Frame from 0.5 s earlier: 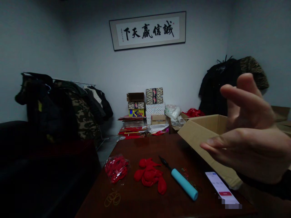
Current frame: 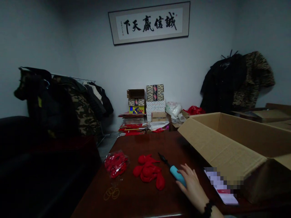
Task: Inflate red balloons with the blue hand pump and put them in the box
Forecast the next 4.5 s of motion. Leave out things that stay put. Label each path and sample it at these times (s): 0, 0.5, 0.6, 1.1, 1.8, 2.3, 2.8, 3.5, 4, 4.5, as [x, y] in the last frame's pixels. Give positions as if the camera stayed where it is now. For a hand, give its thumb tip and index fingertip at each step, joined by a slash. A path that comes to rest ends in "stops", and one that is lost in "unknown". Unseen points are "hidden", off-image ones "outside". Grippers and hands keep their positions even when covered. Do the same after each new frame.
pile of red balloons: [148, 170] [148, 170] [148, 170] [148, 166] [149, 167] [147, 167] [147, 169] [145, 165] [141, 164] [142, 164]
right hand: [178, 178]/[177, 170] [175, 187]/[173, 180] [171, 184]/[169, 181] [156, 173]/[156, 175] [164, 167]/[162, 167] [188, 169]/[185, 169] [176, 171]/[175, 169] [152, 181]/[151, 177] [149, 179]/[151, 175] [156, 174]/[155, 170]

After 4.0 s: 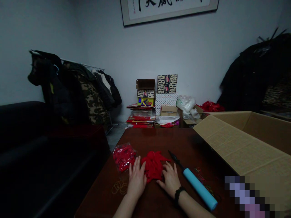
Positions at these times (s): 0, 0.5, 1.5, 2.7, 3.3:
blue hand pump: [196, 184] [196, 184] [181, 180] [182, 213] outside
red balloon: hidden hidden [143, 163] [148, 165] [154, 168]
pile of red balloons: [153, 165] [155, 167] [164, 175] stops
left hand: [142, 176]/[146, 162] [151, 175]/[149, 173] [139, 159]/[139, 159] [149, 165]/[150, 162] [156, 169]/[159, 166]
right hand: [160, 180]/[162, 176] [167, 176]/[167, 171] [181, 185]/[183, 177] outside/[182, 207] outside/[186, 217]

